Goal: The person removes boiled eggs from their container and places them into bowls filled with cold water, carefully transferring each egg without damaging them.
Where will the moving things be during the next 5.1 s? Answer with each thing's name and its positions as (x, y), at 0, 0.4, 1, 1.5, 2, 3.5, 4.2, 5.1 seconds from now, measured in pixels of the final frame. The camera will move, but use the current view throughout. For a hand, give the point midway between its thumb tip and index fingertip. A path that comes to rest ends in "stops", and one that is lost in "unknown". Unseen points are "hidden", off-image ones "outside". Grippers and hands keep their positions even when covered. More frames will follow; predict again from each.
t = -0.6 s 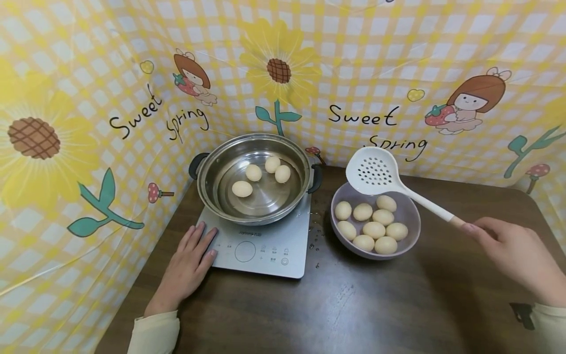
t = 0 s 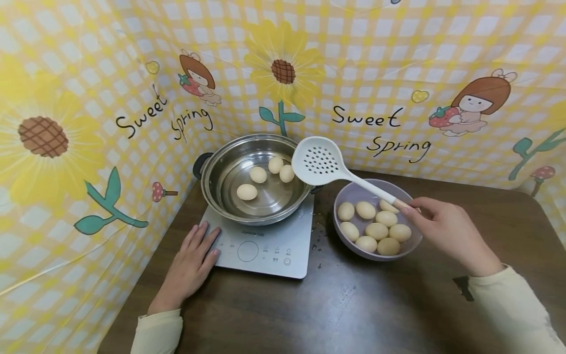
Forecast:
white slotted spoon: (343, 173) (323, 164) (309, 176) (308, 180) (299, 192) (277, 198) (284, 197) (309, 184)
pale boiled egg: (247, 192) (247, 192) (247, 192) (247, 192) (247, 192) (238, 200) (247, 194) (272, 178)
right hand: (392, 208) (368, 201) (358, 200) (357, 202) (354, 210) (327, 218) (334, 212) (356, 202)

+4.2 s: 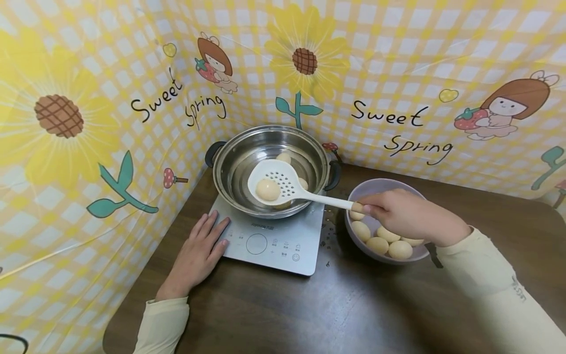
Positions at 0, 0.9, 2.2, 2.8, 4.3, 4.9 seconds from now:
white slotted spoon: (299, 193) (325, 181) (351, 184) (363, 187) (400, 215) (420, 206)
pale boiled egg: (268, 190) (295, 174) (318, 173) (333, 176) (380, 192) (385, 200)
right hand: (350, 212) (374, 202) (400, 205) (415, 213) (452, 244) (474, 240)

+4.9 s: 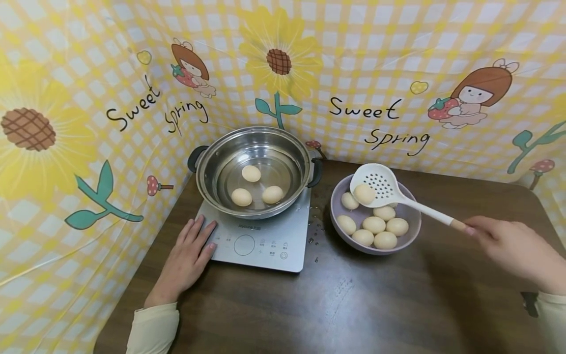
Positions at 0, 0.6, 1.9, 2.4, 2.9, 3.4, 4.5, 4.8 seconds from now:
white slotted spoon: (400, 198) (400, 188) (359, 175) (337, 171) (316, 168) (304, 169) (277, 185) (269, 192)
pale boiled egg: (364, 194) (342, 208) stops
pale boiled egg: (272, 195) (272, 195) (272, 195) (272, 195) (272, 195) (272, 195) (228, 205) (230, 203)
right hand: (451, 226) (457, 220) (413, 205) (383, 201) (362, 196) (348, 191) (327, 193) (320, 199)

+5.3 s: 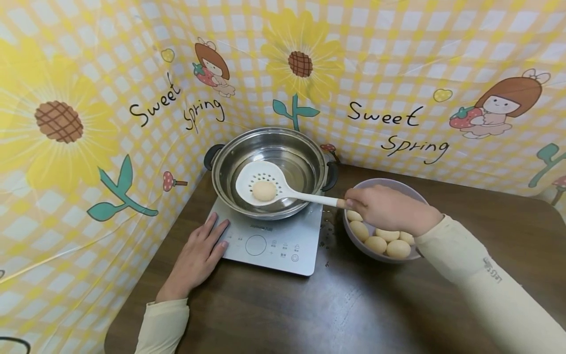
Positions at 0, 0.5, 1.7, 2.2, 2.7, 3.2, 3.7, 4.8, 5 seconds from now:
white slotted spoon: (287, 192) (295, 191) (324, 185) (335, 188) (342, 191) (353, 192) (365, 195) (401, 209) (406, 214)
pale boiled egg: (264, 191) (275, 180) (307, 172) (318, 173) (325, 175) (335, 178) (349, 180) (376, 205) (382, 211)
right hand: (337, 207) (342, 203) (375, 204) (386, 203) (397, 207) (411, 213) (424, 218) (460, 238) (463, 245)

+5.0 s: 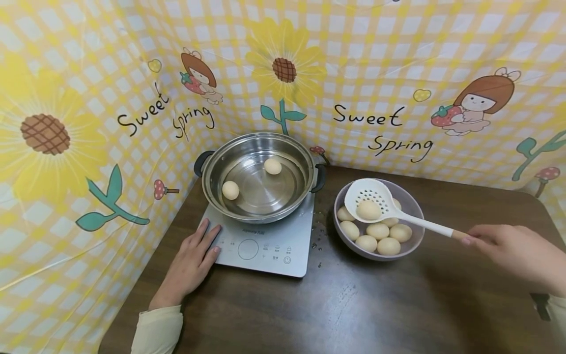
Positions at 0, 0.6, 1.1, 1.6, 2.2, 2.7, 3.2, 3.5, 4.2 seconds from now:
white slotted spoon: (394, 211) (407, 182) (341, 156) (307, 150) (277, 188) (276, 197) (286, 188) (294, 184) (316, 180)
pale boiled egg: (369, 209) (362, 218) stops
pale boiled egg: (272, 166) (272, 166) (272, 166) (272, 166) (235, 208) (237, 205) (253, 174) (280, 174) (305, 172)
right hand: (448, 239) (461, 219) (398, 197) (351, 179) (322, 199) (318, 205) (330, 199) (339, 194) (361, 192)

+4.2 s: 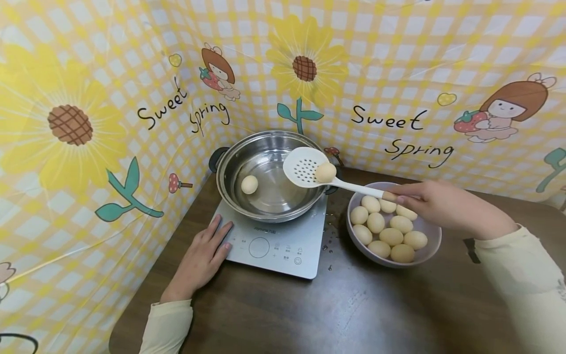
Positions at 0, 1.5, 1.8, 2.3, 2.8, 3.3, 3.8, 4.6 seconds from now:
white slotted spoon: (333, 181) (361, 190) (367, 192) (377, 195) (388, 199) (396, 210) (408, 209) (418, 170)
pale boiled egg: (325, 173) (355, 182) (361, 183) (371, 186) (382, 190) (386, 201) (371, 201) (373, 220)
right hand: (379, 196) (416, 209) (424, 212) (438, 216) (448, 221) (450, 230) (470, 240) (481, 216)

